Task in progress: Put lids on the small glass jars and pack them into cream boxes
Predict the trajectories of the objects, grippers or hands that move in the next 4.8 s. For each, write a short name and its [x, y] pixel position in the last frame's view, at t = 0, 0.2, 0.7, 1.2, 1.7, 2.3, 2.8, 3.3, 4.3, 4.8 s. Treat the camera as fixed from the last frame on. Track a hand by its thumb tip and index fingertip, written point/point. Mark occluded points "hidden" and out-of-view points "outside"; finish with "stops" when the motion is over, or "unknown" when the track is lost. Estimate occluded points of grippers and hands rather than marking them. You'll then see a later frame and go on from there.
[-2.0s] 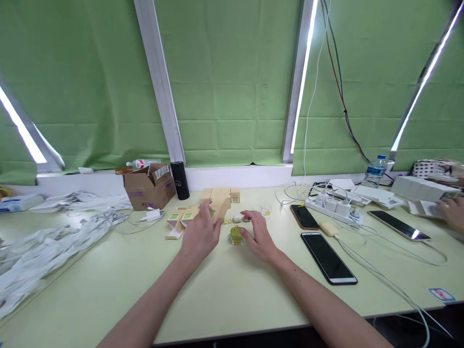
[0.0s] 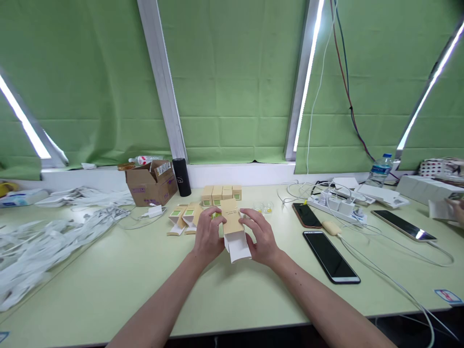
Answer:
cream box with green label: [234, 229] [238, 232] [243, 216] [234, 213] [236, 218] [237, 220] [237, 220] [238, 221] [236, 217] [235, 215]
left hand: [227, 226]/[226, 222] [234, 229]/[227, 215] [231, 228]/[227, 210] [229, 220]/[223, 208] [229, 220]/[231, 210] [236, 223]/[234, 210] [237, 222]/[235, 213] [236, 224]/[236, 211] [235, 224]/[233, 209] [233, 220]/[229, 212]
right hand: [246, 234]/[239, 221] [245, 235]/[242, 216] [248, 226]/[244, 214] [247, 224]/[247, 206] [247, 221]/[240, 210] [244, 222]/[241, 209] [243, 221]/[241, 211] [243, 220]/[241, 211] [245, 221]/[240, 209] [242, 226]/[239, 212]

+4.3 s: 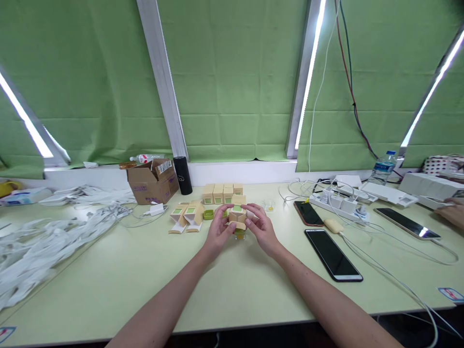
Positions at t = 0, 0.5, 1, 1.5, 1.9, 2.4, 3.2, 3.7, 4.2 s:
cream box with green label: [238, 215] [236, 213] [236, 213] [237, 213] [237, 212] [236, 212] [235, 202] [224, 204] [221, 209]
left hand: [236, 222]/[234, 207] [234, 218]/[230, 210] [234, 217]/[231, 210] [234, 218]/[232, 210] [237, 220]/[233, 211] [236, 219]/[232, 215] [231, 216]/[230, 208] [227, 212]/[220, 204] [223, 219]/[213, 206]
right hand: [246, 219]/[242, 207] [244, 224]/[240, 210] [242, 226]/[240, 210] [242, 224]/[241, 210] [243, 221]/[241, 210] [244, 219]/[239, 211] [241, 226]/[241, 205] [243, 234]/[233, 215] [245, 233]/[240, 216]

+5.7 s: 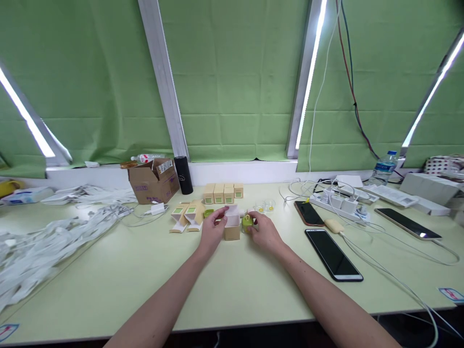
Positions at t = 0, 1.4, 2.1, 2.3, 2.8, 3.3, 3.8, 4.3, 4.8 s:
cream box with green label: [232, 226] [238, 233] stops
small green jar: [248, 223] [241, 223] [239, 227] [238, 229] [239, 230] [240, 229] [240, 229] [240, 229] hidden
left hand: [228, 217]/[229, 208] [228, 225]/[234, 210] [230, 227]/[235, 212] [230, 227]/[235, 212] [230, 226]/[235, 213] [231, 226]/[235, 212] [235, 223]/[235, 212] stops
right hand: [251, 228]/[247, 216] [245, 229]/[241, 218] [244, 223]/[239, 225] [242, 224]/[239, 226] [239, 225]/[237, 227] [254, 210]/[252, 211] [249, 220]/[249, 213] [244, 223]/[247, 213] [243, 225]/[245, 215]

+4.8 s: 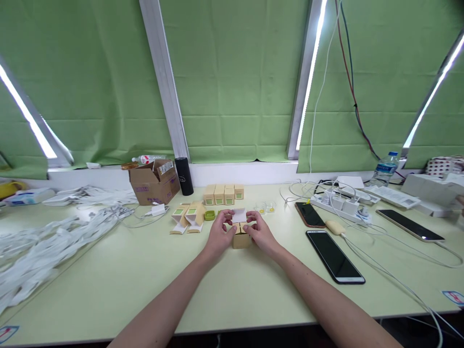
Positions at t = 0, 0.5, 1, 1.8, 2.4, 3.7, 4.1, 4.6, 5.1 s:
left hand: [237, 227]/[234, 215] [236, 226]/[234, 219] [235, 227]/[236, 225] [236, 231]/[238, 231] [236, 233]/[237, 235] [224, 225]/[232, 220] [227, 229]/[234, 223] [231, 233]/[231, 235] [224, 226]/[229, 227]
right hand: [244, 226]/[245, 216] [244, 226]/[245, 216] [250, 224]/[245, 220] [247, 231]/[246, 232] [248, 235]/[247, 237] [251, 232]/[246, 218] [252, 232]/[247, 216] [256, 229]/[249, 219] [257, 235]/[248, 216]

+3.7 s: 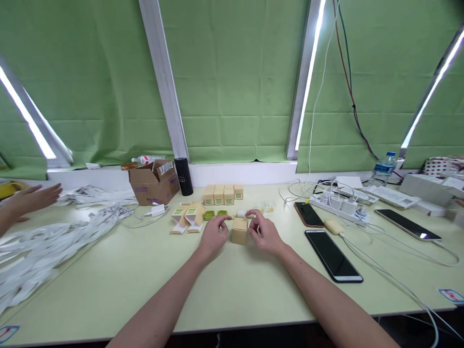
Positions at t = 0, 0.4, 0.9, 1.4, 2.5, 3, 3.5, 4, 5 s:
cream box with green label: [240, 231] [241, 230] [240, 228] [241, 229] [244, 196] [241, 199] [239, 199] stops
left hand: [224, 225]/[232, 220] [227, 229]/[233, 223] [231, 233]/[231, 235] [223, 226]/[228, 227] [223, 225]/[228, 225] [225, 226]/[230, 226] [226, 227]/[231, 227] [227, 227]/[232, 228] [213, 220]/[214, 218]
right hand: [251, 232]/[246, 218] [252, 231]/[247, 216] [256, 229]/[249, 219] [257, 235]/[248, 216] [249, 196]/[248, 188] [247, 204]/[244, 197] [244, 205]/[242, 201] [245, 205]/[242, 203] [239, 238]/[236, 237]

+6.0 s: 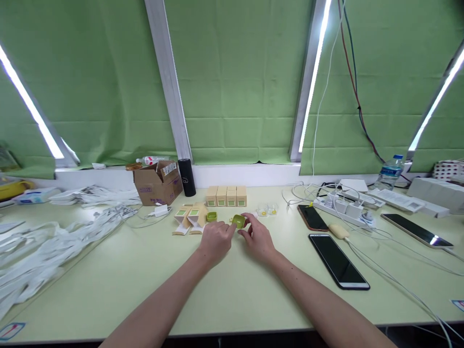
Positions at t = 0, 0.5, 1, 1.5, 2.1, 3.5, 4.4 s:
small green jar: [239, 221] [239, 223] [239, 222] [238, 224] [225, 213] [232, 222] [238, 226]
tiny pale yellow jar fitting: hidden hidden hidden hidden [236, 220] [243, 221] [246, 224]
left hand: [227, 232]/[232, 234] [233, 226]/[238, 221] [235, 219]/[236, 229] [236, 231]/[237, 211] [228, 220]/[224, 205] [235, 230]/[231, 214] [240, 235]/[238, 219]
right hand: [242, 230]/[241, 216] [241, 227]/[238, 218] [240, 233]/[241, 216] [241, 230]/[241, 220] [240, 234]/[236, 231] [250, 227]/[241, 224] [249, 227]/[242, 223]

